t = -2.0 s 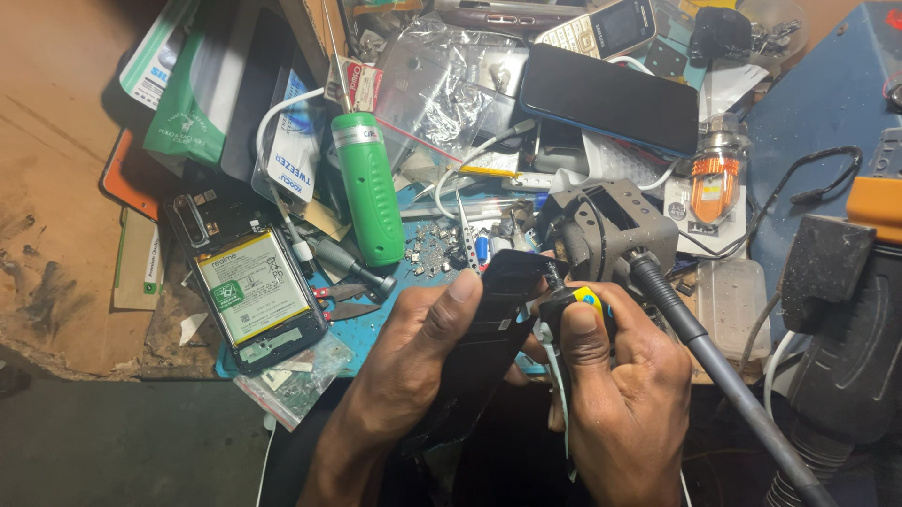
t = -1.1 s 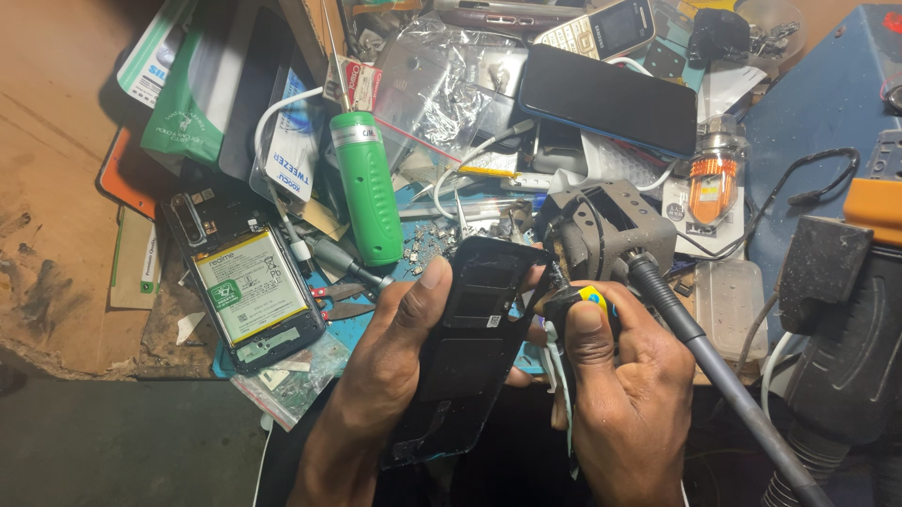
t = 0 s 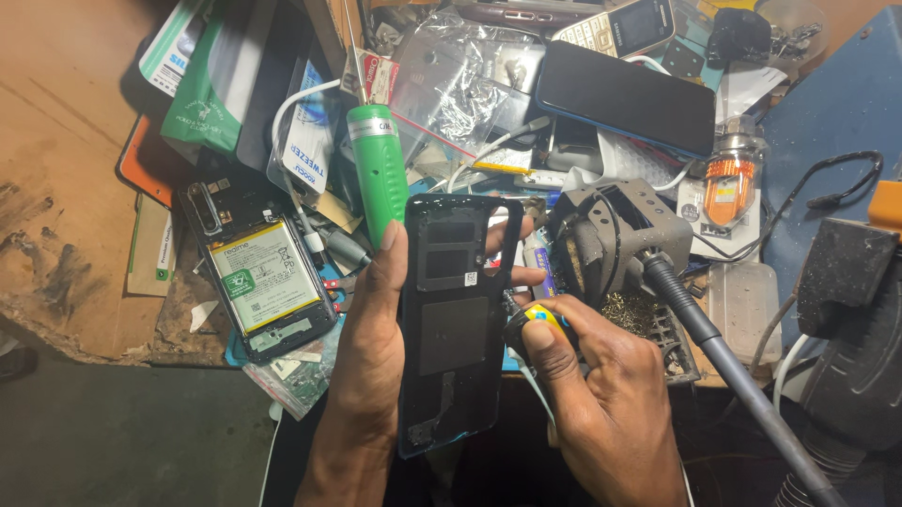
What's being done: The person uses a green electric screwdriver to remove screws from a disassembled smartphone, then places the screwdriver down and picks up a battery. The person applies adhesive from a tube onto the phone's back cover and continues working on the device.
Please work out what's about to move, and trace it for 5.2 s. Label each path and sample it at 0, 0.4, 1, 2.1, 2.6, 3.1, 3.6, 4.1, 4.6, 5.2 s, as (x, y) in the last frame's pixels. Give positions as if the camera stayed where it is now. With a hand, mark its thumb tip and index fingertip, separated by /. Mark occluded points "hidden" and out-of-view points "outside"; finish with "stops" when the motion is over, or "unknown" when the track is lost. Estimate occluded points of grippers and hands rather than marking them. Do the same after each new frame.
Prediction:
black phone back cover: (455, 324) (469, 331) (465, 330) (475, 344) (474, 342) (436, 304) (457, 313) (442, 304) (397, 274) (453, 298)
small black and yellow rotary glue remover tool: (537, 321) (555, 310) (549, 314) (581, 306) (568, 311) (517, 328) (533, 322) (520, 329) (508, 339) (527, 329)
left hand: (382, 229)/(490, 218) (412, 229)/(511, 236) (403, 232)/(503, 237) (437, 244)/(530, 267) (433, 241)/(530, 260) (346, 224)/(449, 201) (380, 235)/(482, 218) (356, 223)/(454, 203) (279, 228)/(389, 166) (370, 226)/(475, 201)
right hand: (531, 317)/(514, 320) (549, 307)/(534, 291) (539, 310)/(531, 302) (566, 297)/(558, 295) (557, 305)/(547, 315) (508, 328)/(507, 329) (520, 318)/(519, 313) (519, 335)/(517, 335) (502, 340)/(507, 335) (520, 329)/(520, 331)

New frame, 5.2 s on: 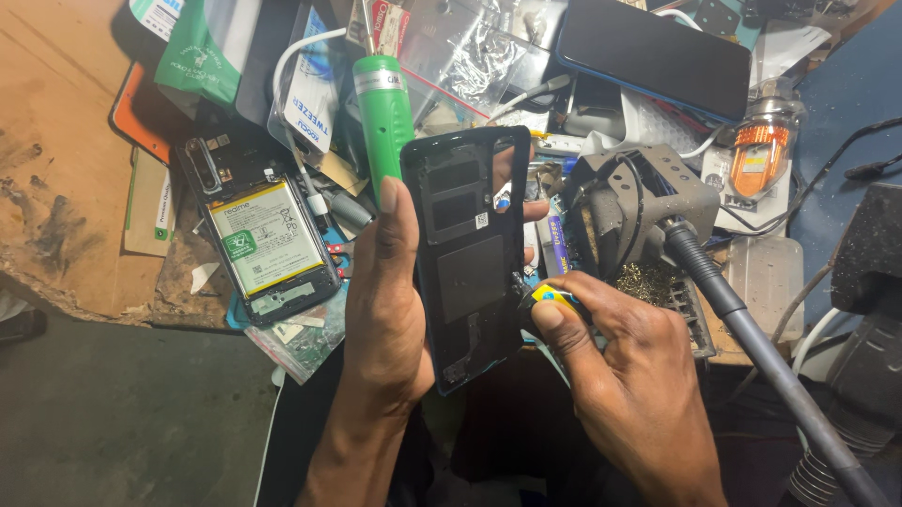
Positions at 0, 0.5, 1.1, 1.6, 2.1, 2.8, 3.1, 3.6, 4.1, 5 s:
black phone back cover: (469, 259) (448, 253) (395, 234) (380, 229) (374, 230) (376, 232) (376, 231) stops
small black and yellow rotary glue remover tool: (544, 299) (539, 299) (524, 313) (531, 307) (513, 327) (484, 368) (503, 344) (530, 309) (505, 341) (494, 358)
left hand: (383, 175)/(494, 158) (347, 178)/(470, 155) (261, 189)/(374, 124) (242, 204)/(335, 119) (234, 208)/(332, 124) (238, 212)/(328, 123) (241, 209)/(329, 126) (249, 210)/(340, 128) stops
right hand: (537, 298)/(535, 302) (535, 301)/(532, 298) (519, 316)/(521, 313) (527, 308)/(529, 323) (515, 337)/(519, 342) (485, 381)/(508, 396) (492, 351)/(497, 350) (524, 310)/(526, 311) (498, 345)/(499, 344) (486, 362)/(487, 356)

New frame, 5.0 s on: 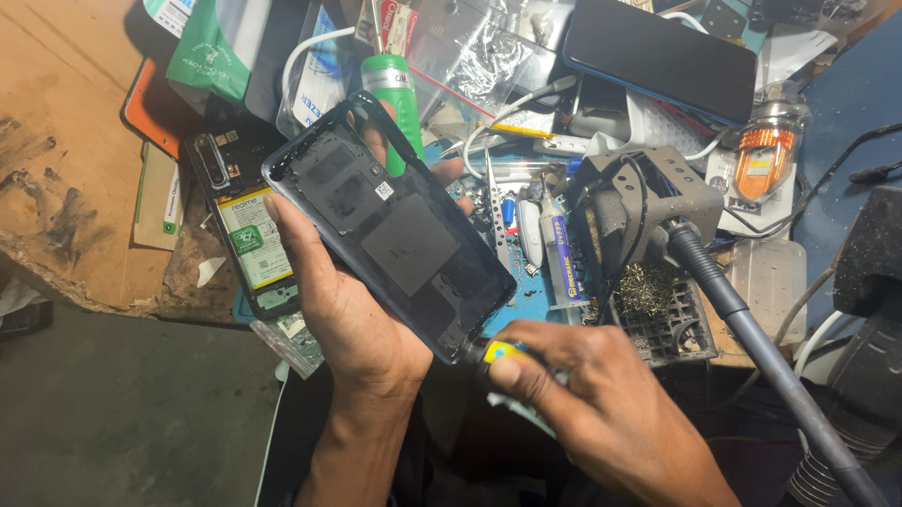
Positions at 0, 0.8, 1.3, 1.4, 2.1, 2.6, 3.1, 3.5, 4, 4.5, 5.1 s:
black phone back cover: (393, 230) (417, 235) (500, 303) (501, 314) (512, 344) (515, 344) (514, 341) (510, 346) (510, 338) stops
small black and yellow rotary glue remover tool: (499, 355) (538, 313) (579, 289) (588, 288) (602, 288) (617, 281) (595, 291) (591, 294) (566, 304) (529, 339) (542, 322)
left hand: (265, 204)/(354, 129) (303, 185)/(411, 131) (471, 198)/(543, 177) (488, 211)/(561, 198) (534, 242)/(606, 252) (543, 247)/(604, 244) (530, 235)/(598, 252) (521, 235)/(607, 252) (495, 219)/(600, 244) (481, 209)/(598, 237) (486, 209)/(600, 242)
right hand: (490, 358)/(491, 354) (526, 308)/(524, 314) (581, 284)/(554, 311) (591, 289)/(560, 307) (601, 296)/(573, 278) (612, 287)/(586, 266) (587, 300)/(561, 301) (585, 301)/(561, 302) (560, 308)/(541, 303) (527, 353)/(520, 331) (537, 335)/(535, 311)

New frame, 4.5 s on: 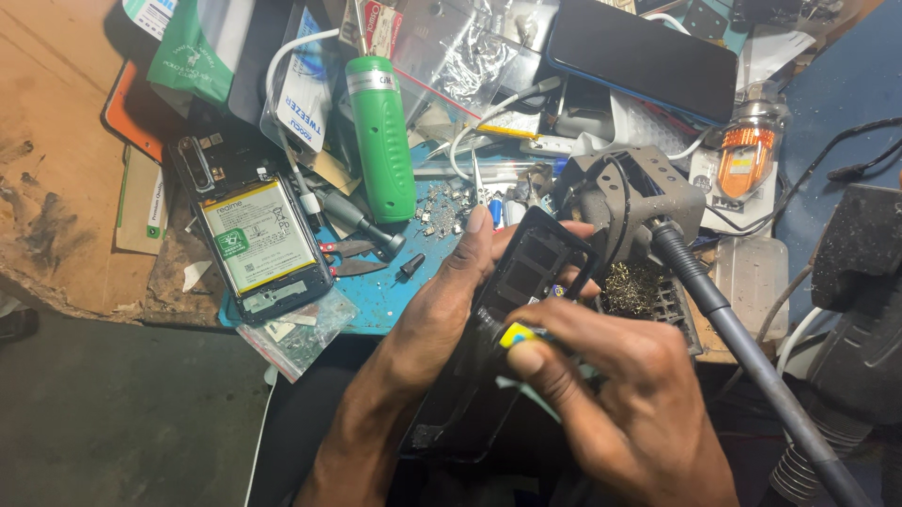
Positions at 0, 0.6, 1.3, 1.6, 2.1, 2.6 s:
black phone back cover: (493, 335) (493, 334) (482, 317) (482, 307) (470, 296) (455, 282)
small black and yellow rotary glue remover tool: (516, 338) (528, 321) (480, 360) (479, 352) (461, 367) (452, 385)
left hand: (465, 207)/(584, 234) (471, 207)/(587, 239) (452, 199)/(555, 206) (439, 199)/(539, 188) (403, 185)/(500, 160) (370, 176)/(468, 137)
right hand: (513, 352)/(507, 330) (523, 334)/(522, 310) (480, 377)/(479, 355) (481, 367)/(479, 345) (463, 384)/(464, 358) (458, 401)/(456, 373)

